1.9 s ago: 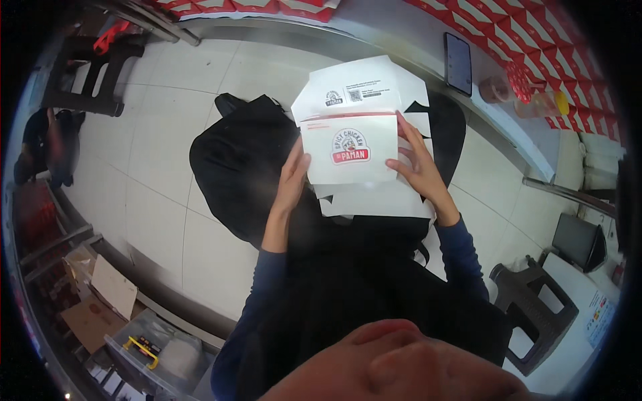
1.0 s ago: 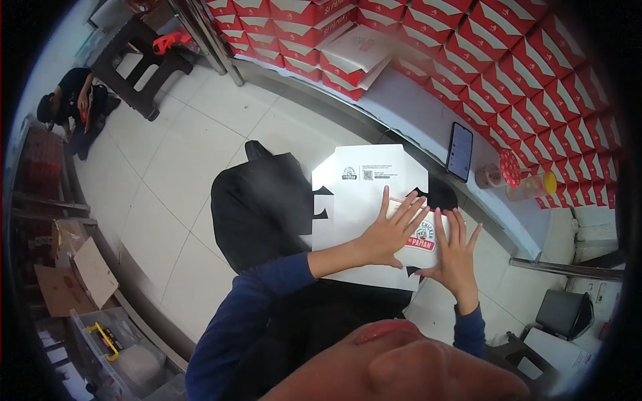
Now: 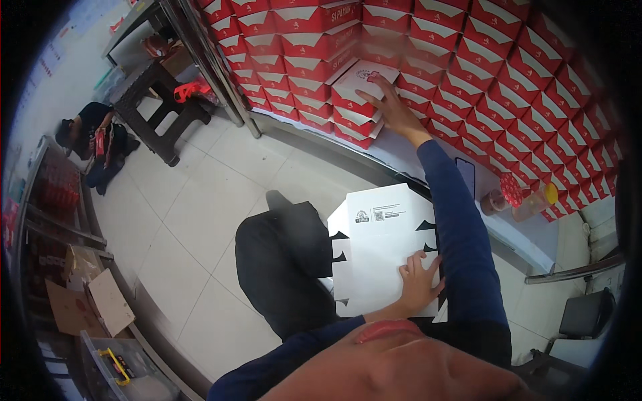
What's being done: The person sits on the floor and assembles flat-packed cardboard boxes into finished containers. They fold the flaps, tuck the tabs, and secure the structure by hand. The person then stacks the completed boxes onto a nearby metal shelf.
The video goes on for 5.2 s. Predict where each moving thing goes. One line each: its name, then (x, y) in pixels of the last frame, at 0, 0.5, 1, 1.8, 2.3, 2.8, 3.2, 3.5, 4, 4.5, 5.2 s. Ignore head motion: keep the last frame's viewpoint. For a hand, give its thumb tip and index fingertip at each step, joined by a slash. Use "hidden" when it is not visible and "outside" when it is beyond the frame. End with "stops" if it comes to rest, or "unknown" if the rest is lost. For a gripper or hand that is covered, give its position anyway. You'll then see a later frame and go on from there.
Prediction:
red and white chicken box: (383, 251) (378, 248) (390, 219) (369, 245) (375, 234) (354, 232) (354, 236) (349, 236) (359, 199) (353, 218) (431, 271)
left hand: (438, 281)/(441, 255) (389, 262)/(390, 253) (417, 269)/(411, 250) (357, 265)/(335, 230) (361, 275)/(370, 226) (352, 261)/(350, 254) (360, 264)/(362, 257) (361, 265)/(364, 257) (363, 225)/(362, 219) (366, 233)/(352, 206) (380, 288)/(386, 287)
right hand: (386, 112)/(355, 92) (432, 292)/(424, 239) (417, 278)/(437, 247) (382, 275)/(384, 257) (403, 246)/(438, 206) (389, 265)/(387, 261) (395, 262)/(392, 247) (380, 264)/(375, 246) (363, 252)/(375, 243) (379, 269)/(391, 265) (486, 261)/(494, 250)

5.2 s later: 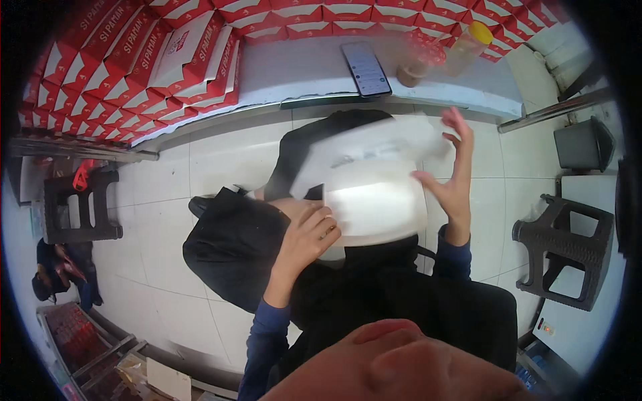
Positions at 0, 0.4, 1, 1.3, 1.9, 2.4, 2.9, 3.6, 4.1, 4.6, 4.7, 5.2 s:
red and white chicken box: (373, 185) (381, 207) (378, 159) (375, 170) (370, 174) (376, 180) (379, 177) (370, 162) (187, 53) hidden hidden hidden
left hand: (329, 233)/(335, 230) (319, 198)/(321, 181) (320, 175)/(322, 140) (301, 192)/(324, 161) (320, 194)/(310, 164) (333, 194)/(322, 168) (337, 190)/(324, 162) (370, 194)/(355, 137) (186, 224)/(134, 221) (250, 322)/(242, 325) (245, 328)/(238, 332) (249, 332)/(237, 332)
right hand: (427, 156)/(432, 134) (428, 170)/(422, 162) (436, 153)/(427, 130) (451, 184)/(427, 151) (425, 179)/(414, 151) (423, 177)/(413, 156) (418, 182)/(412, 160) (399, 160)/(374, 135) (229, 46)/(194, 37) outside (133, 65)/(117, 59) (133, 353)/(133, 368)

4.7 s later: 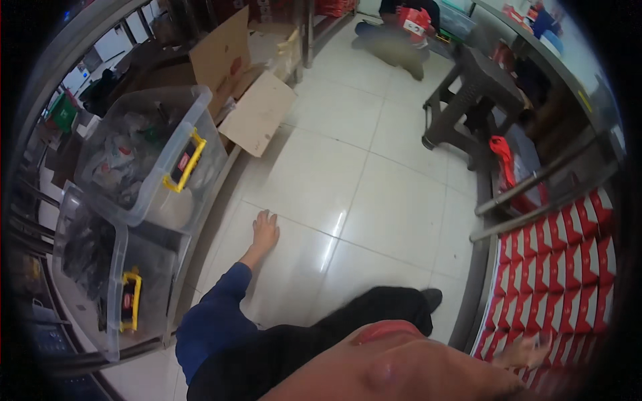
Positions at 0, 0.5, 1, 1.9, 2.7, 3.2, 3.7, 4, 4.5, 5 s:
paper-wrapped bundle of box blanks: hidden (282, 60) (277, 52) (295, 65) (360, 125) (365, 137) (402, 192) (423, 218) (439, 222) (437, 227)
left hand: (282, 233)/(279, 220) (275, 233)/(279, 219) (279, 242)/(278, 226) (280, 245)/(280, 230) (265, 234)/(269, 219) (261, 223)/(265, 209) (315, 220)/(309, 210) (389, 216)/(389, 215) (411, 225)/(397, 210) (399, 248)/(395, 241)
right hand: (539, 330)/(551, 324) (314, 75)/(297, 60) (277, 72)/(271, 66) (300, 92)/(306, 89) (375, 175)/(382, 168) (385, 186)/(388, 183) (420, 254)/(424, 252) (418, 279)/(421, 279) (420, 253)/(421, 256) (434, 266)/(452, 275)

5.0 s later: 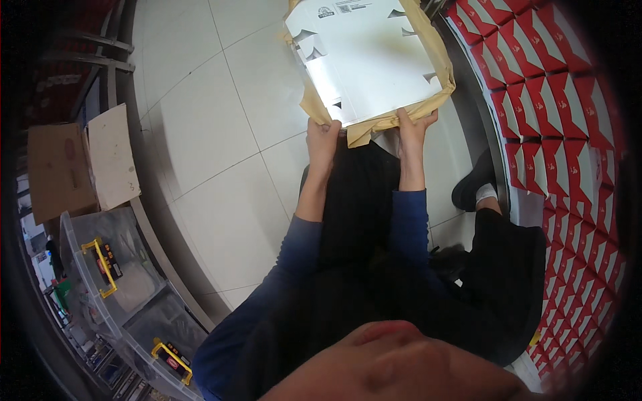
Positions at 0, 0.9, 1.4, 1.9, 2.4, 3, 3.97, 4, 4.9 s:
paper-wrapped bundle of box blanks: (366, 60) (367, 76) (358, 73) stops
stack of flat box blanks: hidden hidden hidden hidden hidden (423, 83) (414, 108) (416, 108) (426, 103)
left hand: (336, 121)/(328, 115) (398, 159)/(398, 165) (444, 102)/(449, 83) (440, 97)/(444, 71) (449, 101)/(449, 65) (459, 109)/(450, 68) (415, 151)/(396, 124) (416, 151)/(397, 124) (438, 114)/(415, 91)
right hand: (397, 109)/(431, 103) (438, 110)/(450, 99) (446, 96)/(455, 93) (447, 104)/(445, 93) (448, 99)/(443, 93) (464, 105)/(467, 90) (468, 146)/(420, 99) (468, 154)/(423, 100) (454, 94)/(462, 90)

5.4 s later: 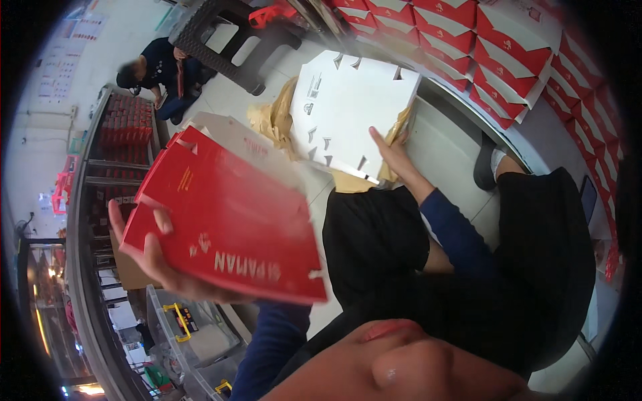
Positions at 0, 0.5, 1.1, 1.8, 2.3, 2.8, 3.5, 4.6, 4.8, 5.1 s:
paper-wrapped bundle of box blanks: (349, 115) (307, 102) stops
stack of flat box blanks: (229, 216) (341, 301) (475, 302) (465, 279) (464, 286) (468, 274) (466, 279) (467, 291) (470, 285) (454, 327)
red and white creased box blanks: hidden hidden hidden hidden hidden hidden hidden hidden (463, 264) (462, 246)
left hand: (147, 226)/(120, 196) (345, 264)/(319, 203) (454, 360)/(475, 367) (397, 312)/(405, 295) (395, 320)/(423, 305) (399, 317)/(422, 300) (403, 309)/(424, 295) (397, 309)/(419, 293) (398, 314)/(419, 303) (415, 288)/(424, 280)
right hand: (371, 127)/(399, 124) (399, 148)/(369, 149) (499, 301)/(516, 277) (472, 335)/(483, 308) (477, 343)/(476, 316) (474, 329)/(471, 311) (476, 341)/(476, 318) (473, 335)/(472, 323) (463, 337)/(467, 326) (464, 316)/(474, 300)

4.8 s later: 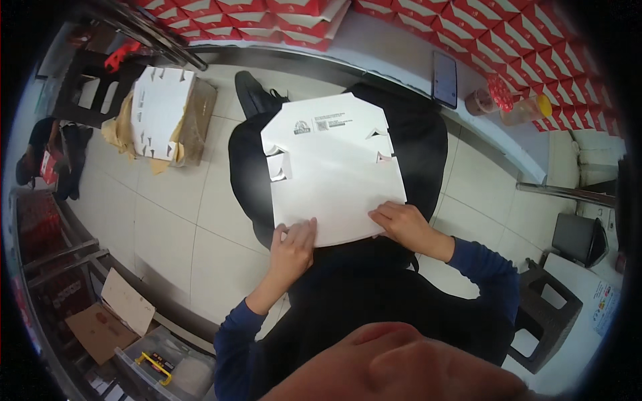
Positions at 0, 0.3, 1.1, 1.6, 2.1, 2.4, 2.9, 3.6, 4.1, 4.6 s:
stack of flat box blanks: (333, 170) (347, 213) (347, 213) (347, 213) (347, 213) (347, 213) (347, 213) (344, 179) (343, 170) (332, 172)
red and white creased box blanks: (333, 168) (327, 158) (332, 166) (330, 162) (326, 151) (332, 194) (330, 211) (327, 180) (329, 171) (318, 165)
left hand: (307, 243)/(316, 220) (309, 214)/(313, 203) (281, 188)/(271, 182) (251, 190)/(237, 171) (284, 176)/(271, 169) (248, 230)/(269, 216) (274, 257)/(269, 246) (274, 229)/(266, 212) (272, 219)/(260, 196) (266, 216)/(253, 185)
right hand: (381, 229)/(376, 217) (369, 212)/(370, 195) (387, 182)/(392, 168) (378, 204)/(408, 172) (364, 177)/(391, 155) (406, 215)/(414, 205) (401, 231)/(401, 218) (375, 223)/(372, 214) (401, 181)/(381, 169) (403, 160)/(374, 156)

